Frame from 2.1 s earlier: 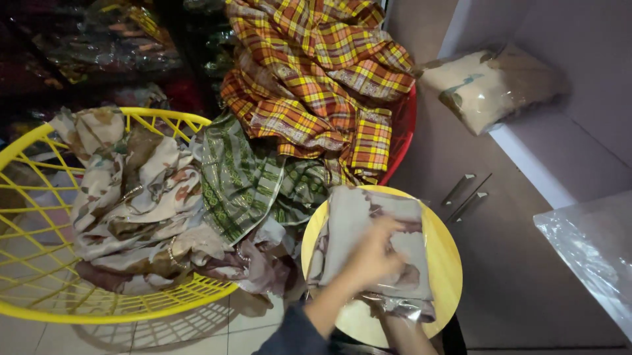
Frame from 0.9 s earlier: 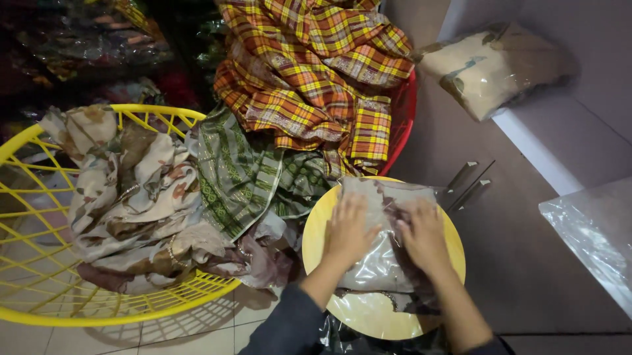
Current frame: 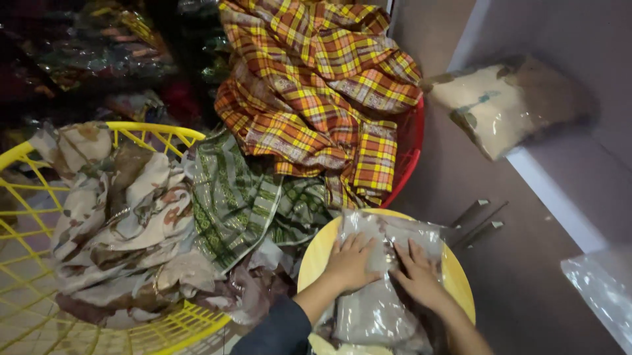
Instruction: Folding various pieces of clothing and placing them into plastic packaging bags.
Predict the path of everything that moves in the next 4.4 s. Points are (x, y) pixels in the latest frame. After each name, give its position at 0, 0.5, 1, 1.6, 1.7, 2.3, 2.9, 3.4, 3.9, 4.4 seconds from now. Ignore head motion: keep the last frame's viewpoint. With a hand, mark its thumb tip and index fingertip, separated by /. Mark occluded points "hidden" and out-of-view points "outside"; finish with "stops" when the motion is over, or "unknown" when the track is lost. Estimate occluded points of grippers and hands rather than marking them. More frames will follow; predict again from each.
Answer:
folded orange and yellow plaid cloth: (376, 158) (371, 140) (366, 140) (402, 167) (412, 176) (382, 286) (390, 281) (389, 275) (386, 274) (381, 276)
left hand: (379, 271)/(371, 236) (364, 163)/(352, 154) (361, 162)/(352, 161) (381, 145)/(376, 132) (383, 144)/(393, 139) (363, 247)/(362, 240) (356, 245)/(367, 244) (376, 258)/(370, 246) (407, 297)/(379, 252) (390, 298)/(365, 257)
right hand: (395, 265)/(400, 238) (374, 166)/(384, 153) (359, 169)/(371, 151) (396, 190)/(431, 155) (428, 189)/(443, 160) (395, 257)/(415, 243) (398, 228)/(414, 228) (390, 228)/(403, 217) (377, 241)/(379, 219) (382, 240)/(385, 220)

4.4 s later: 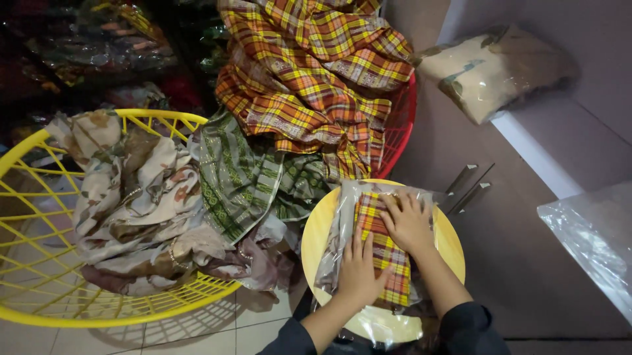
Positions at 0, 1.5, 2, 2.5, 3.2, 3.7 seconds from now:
folded orange and yellow plaid cloth: (383, 248) (379, 261) (389, 271) (392, 262) (398, 257) (396, 247)
left hand: (393, 269)/(367, 232) (372, 251)/(376, 242) (374, 280)/(366, 256) (373, 318)/(357, 244) (376, 287)/(362, 245) (362, 269)/(373, 254)
right hand: (383, 216)/(385, 196) (442, 262)/(415, 245) (409, 272)/(406, 255) (393, 275)/(415, 240) (395, 316)/(384, 263) (374, 294)/(370, 258)

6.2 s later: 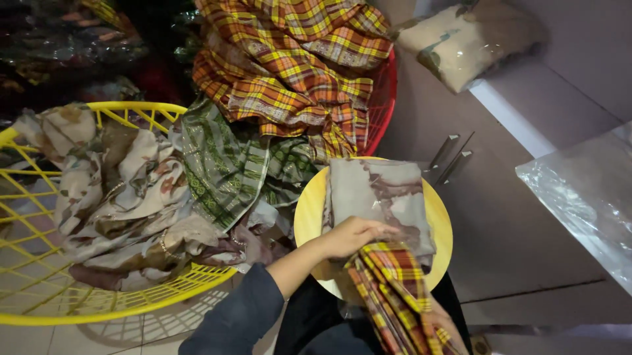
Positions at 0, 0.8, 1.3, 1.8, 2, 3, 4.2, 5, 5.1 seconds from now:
clear plastic packaging bag: (378, 225) (366, 226) (372, 220) (379, 213) (379, 211) (384, 213) (376, 211) stops
folded orange and yellow plaid cloth: hidden (371, 234) (374, 239) (376, 214) (374, 196) (380, 190) stops
left hand: (382, 230)/(397, 232) (396, 274)/(410, 254) (389, 265)/(390, 234) (394, 257)/(407, 234) (393, 269)/(410, 240) (368, 216)/(365, 184) (382, 205)/(370, 176) stops

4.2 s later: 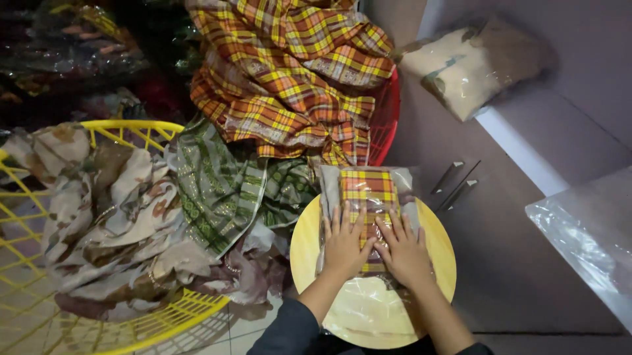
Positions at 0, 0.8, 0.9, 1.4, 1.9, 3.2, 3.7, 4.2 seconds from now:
clear plastic packaging bag: (368, 242) (371, 238) (370, 238) (371, 245) (373, 246) (375, 250) stops
left hand: (374, 236)/(362, 207) (374, 239)/(364, 208) (373, 239)/(363, 208) (369, 251)/(361, 213) (364, 320)/(364, 281) (359, 346)/(356, 337) stops
right hand: (376, 245)/(379, 218) (376, 248)/(382, 222) (375, 248)/(381, 222) (381, 288)/(383, 249) (392, 329)/(396, 293) (422, 353)/(417, 341) outside/(431, 341) outside/(437, 347)

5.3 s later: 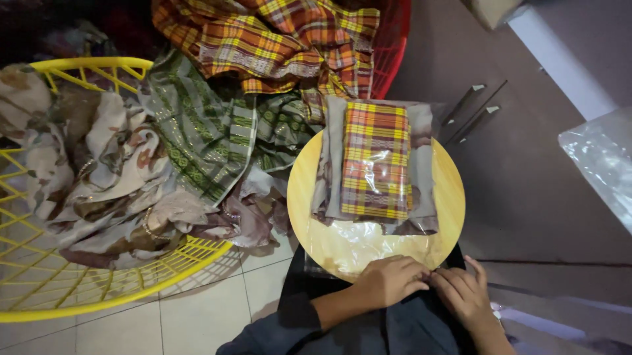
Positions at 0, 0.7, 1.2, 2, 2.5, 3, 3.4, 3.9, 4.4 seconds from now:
thin adhesive backing strip: hidden hidden hidden (359, 266) (291, 280) hidden hidden hidden hidden
left hand: (425, 288)/(424, 274) (428, 287)/(417, 280) (420, 285)/(415, 277) (346, 290)/(342, 289) outside (241, 312)/(244, 311) (291, 270)/(291, 240) (302, 261)/(298, 253) (308, 272)/(306, 249)
right hand: (436, 284)/(435, 274) (429, 280)/(438, 272) (427, 275)/(428, 266) (441, 274)/(443, 267) (442, 273)/(446, 267) (440, 275)/(448, 270) (441, 277)/(448, 274) stops

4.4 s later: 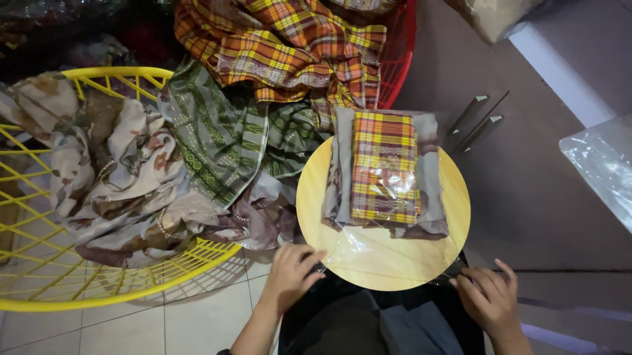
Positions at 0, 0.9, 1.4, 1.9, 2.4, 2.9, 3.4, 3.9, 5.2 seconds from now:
clear plastic packaging bag: (385, 193) (387, 192) (391, 194) (389, 199) (388, 204) (390, 205) (389, 203) (395, 233) (371, 201)
folded gray and mauve garment: (385, 175) (385, 175) (390, 178) (389, 190) (388, 202) (390, 205) (388, 203) (395, 240) (371, 201)
folded orange and yellow plaid cloth: (385, 169) (385, 169) (388, 173) (389, 186) (387, 201) (389, 206) (387, 204) (395, 218) hidden
left hand: (317, 272)/(316, 250) (317, 264)/(316, 264) (328, 267)/(327, 265) (318, 248)/(315, 248) (325, 220)/(316, 206) (334, 222)/(322, 209) (324, 229)/(339, 219) (332, 218)/(334, 210) (376, 173)/(359, 141)
right hand: (455, 282)/(462, 278) (462, 285)/(469, 283) (476, 278)/(483, 278) (479, 269)/(478, 270) (469, 240)/(470, 243) (449, 236)/(461, 241) (466, 245)/(456, 224) (466, 249)/(471, 238) (384, 171)/(396, 145)

